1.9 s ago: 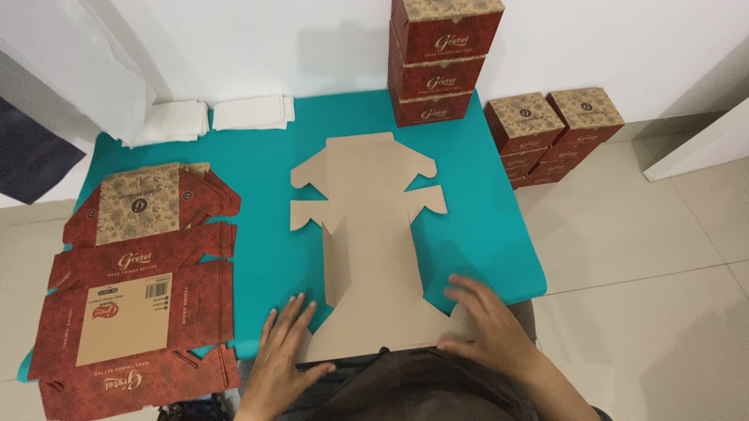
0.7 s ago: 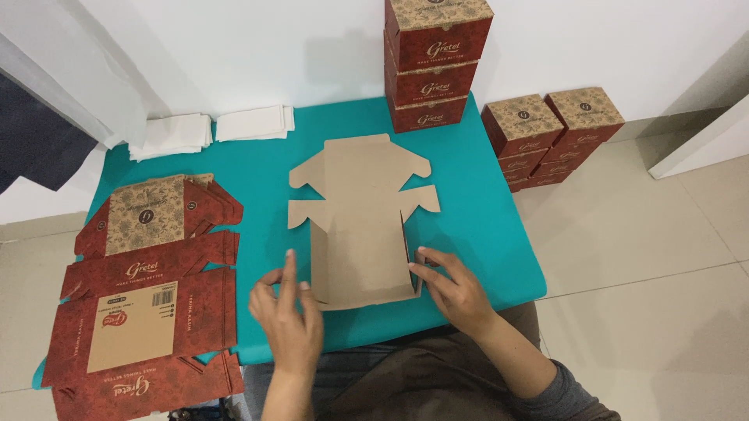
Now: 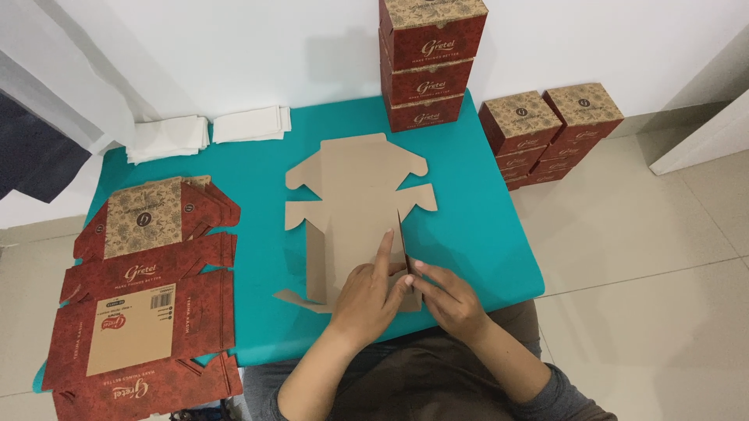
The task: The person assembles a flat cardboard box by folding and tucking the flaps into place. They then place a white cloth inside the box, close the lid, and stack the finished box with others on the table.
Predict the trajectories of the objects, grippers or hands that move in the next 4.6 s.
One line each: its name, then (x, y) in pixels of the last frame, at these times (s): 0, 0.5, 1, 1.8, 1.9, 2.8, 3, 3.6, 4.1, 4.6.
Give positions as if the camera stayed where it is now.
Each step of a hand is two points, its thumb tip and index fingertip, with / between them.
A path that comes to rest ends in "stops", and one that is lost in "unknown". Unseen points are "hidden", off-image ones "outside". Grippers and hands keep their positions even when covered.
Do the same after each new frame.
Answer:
red and tan folding cardboard box: (359, 234) (357, 236) (358, 235) (384, 232) (385, 233) (381, 228) (382, 230) (381, 232) (366, 232) (360, 240)
left hand: (412, 278)/(390, 234) (402, 285)/(390, 237) (272, 265)/(273, 231) (376, 276)/(385, 261) (376, 273)/(384, 261) (384, 272)/(389, 260) (383, 274)/(389, 257) (437, 333)/(424, 288) (285, 294)/(281, 270) (310, 286)/(310, 269)
right hand: (419, 287)/(408, 280) (416, 275)/(390, 251) (416, 297)/(408, 290) (407, 300)/(408, 295) (413, 297)/(414, 293) (404, 290)/(397, 269) (405, 290)/(387, 264) (469, 239)/(456, 230) (407, 336)/(393, 304) (421, 306)/(404, 289)

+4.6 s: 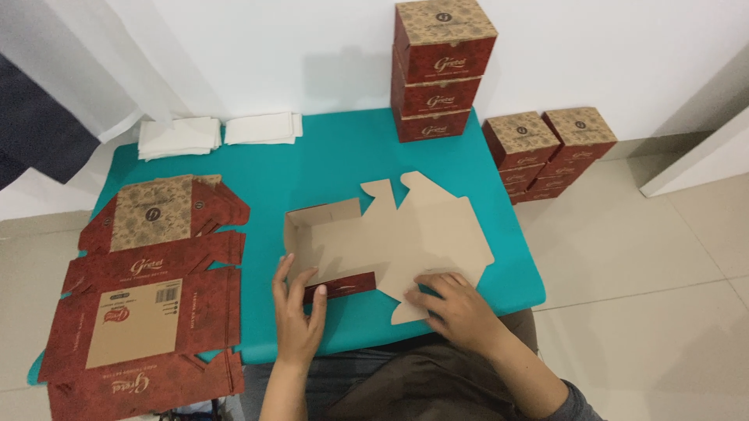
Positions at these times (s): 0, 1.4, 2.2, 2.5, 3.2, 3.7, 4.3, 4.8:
red and tan folding cardboard box: (369, 246) (354, 242) (379, 236) (381, 236) (381, 234) stops
left hand: (320, 289)/(319, 272) (320, 290)/(329, 284) (310, 267)/(320, 253) (329, 265)/(341, 248) (351, 261)/(357, 242) (342, 256)/(357, 248) (349, 252)/(359, 256) (347, 256)/(358, 263)
right hand: (425, 314)/(410, 296) (348, 280)/(347, 282) (386, 308)/(389, 289) (394, 296)/(397, 278) (395, 295)/(396, 278) (395, 295)/(394, 277) (379, 298)/(386, 297) (385, 296)/(389, 299)

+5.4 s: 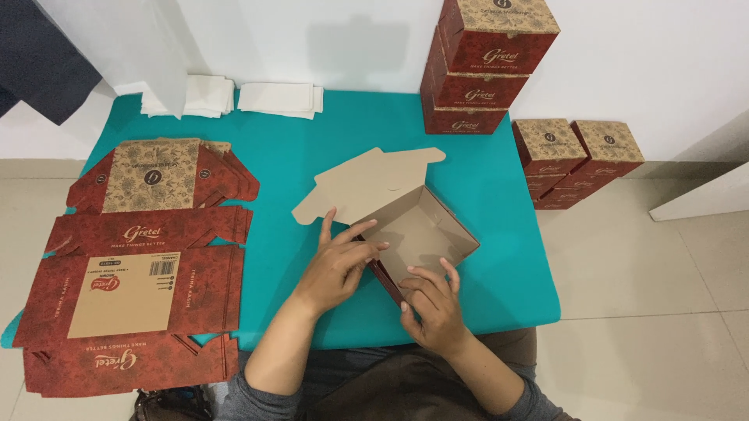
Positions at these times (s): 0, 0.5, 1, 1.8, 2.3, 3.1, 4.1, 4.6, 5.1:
red and tan folding cardboard box: (406, 228) (406, 229) (406, 235) (401, 234) (393, 243) (408, 249) (404, 253) (402, 250) (408, 243)
white folded cloth: (277, 98) (277, 98) (277, 98) (277, 98) (274, 95) (319, 143) (417, 271) (414, 277) (436, 284)
left hand: (369, 255)/(387, 250) (375, 264)/(393, 270) (373, 278)/(375, 279) (280, 128)/(285, 127) (303, 105)/(297, 109) (278, 129)/(269, 134) (394, 293)/(387, 284) (402, 289)/(374, 286) (412, 308)/(410, 313)
right hand: (404, 301)/(405, 303) (402, 300)/(405, 301) (454, 270)/(454, 253) (444, 290)/(451, 277) (433, 304)/(438, 286) (462, 309)/(458, 288) (430, 261)/(429, 257) (424, 271)/(432, 260) (465, 211)/(456, 182)

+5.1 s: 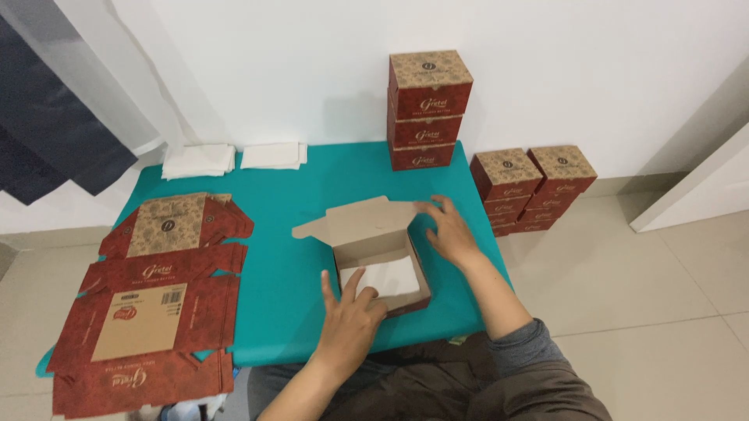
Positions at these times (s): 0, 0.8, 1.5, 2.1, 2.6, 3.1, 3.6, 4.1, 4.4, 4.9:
red and tan folding cardboard box: (377, 260) (369, 240) (361, 241) (367, 252) (371, 253) (351, 251) (375, 246) (373, 250) (379, 239) (372, 252)
white folded cloth: (384, 278) (332, 238) stops
left hand: (380, 312)/(379, 317) (335, 284)/(336, 270) (326, 278)/(324, 269) (379, 274)/(401, 284) (380, 279)/(383, 311) (398, 292)/(401, 302) (388, 306)/(390, 317) (376, 321)/(370, 337) (341, 297)/(357, 309) (368, 308)/(359, 330)
right hand: (428, 230)/(416, 206) (437, 261)/(435, 257) (407, 261)/(400, 256) (404, 326)/(411, 329) (387, 289)/(386, 312) (414, 296)/(413, 321) (391, 319)/(388, 332) (427, 285)/(424, 304) (418, 285)/(419, 311) (414, 305)/(400, 312)

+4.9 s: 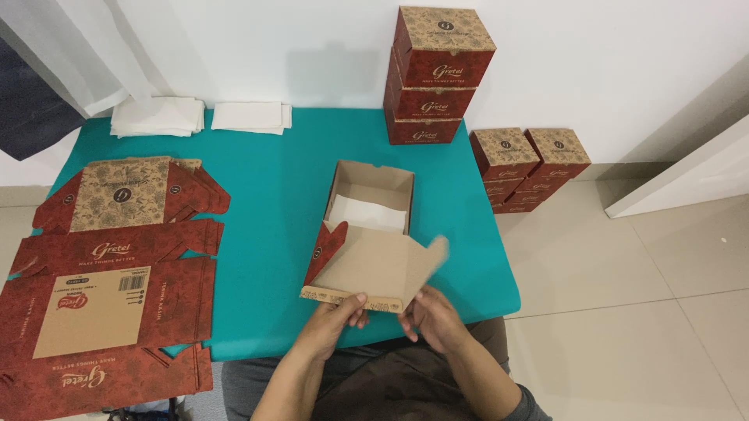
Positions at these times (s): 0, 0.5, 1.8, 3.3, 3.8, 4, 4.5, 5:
red and tan folding cardboard box: (370, 234) (371, 234) (351, 237) (364, 246) stops
left hand: (364, 295)/(354, 318) (379, 311)/(380, 333) (297, 290)/(298, 305) (318, 234)/(315, 207) (319, 257)/(317, 220) (318, 264)/(318, 223) (326, 276)/(338, 251) (329, 286)/(339, 262)
right hand: (414, 293)/(397, 299) (380, 300)/(387, 320) (434, 247)/(429, 228) (407, 224)/(398, 194) (402, 240)/(395, 202) (400, 255)/(395, 214) (410, 264)/(397, 245) (409, 270)/(396, 253)

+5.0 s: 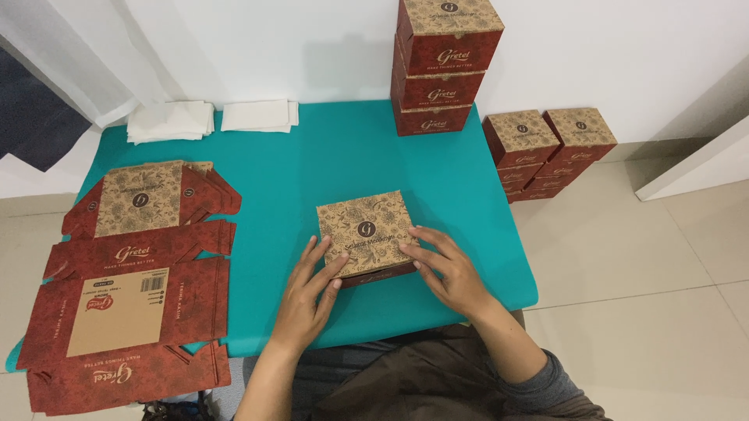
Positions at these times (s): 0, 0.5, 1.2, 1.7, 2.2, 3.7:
red and tan folding cardboard box: (367, 239) (365, 238) (406, 158) outside outside (520, 76)
stack of three red and tan boxes: (444, 67) (444, 67) (444, 67) (444, 67) (444, 67) (500, 176)
left hand: (338, 282)/(347, 257) (341, 284)/(342, 255) (379, 209)/(357, 168) (434, 15)/outside (423, 22)/outside (452, 183)/(445, 170)
right hand: (418, 263)/(403, 247) (415, 267)/(405, 246) (444, 206)/(447, 171) (498, 11)/outside (491, 6)/outside (520, 191)/(525, 172)

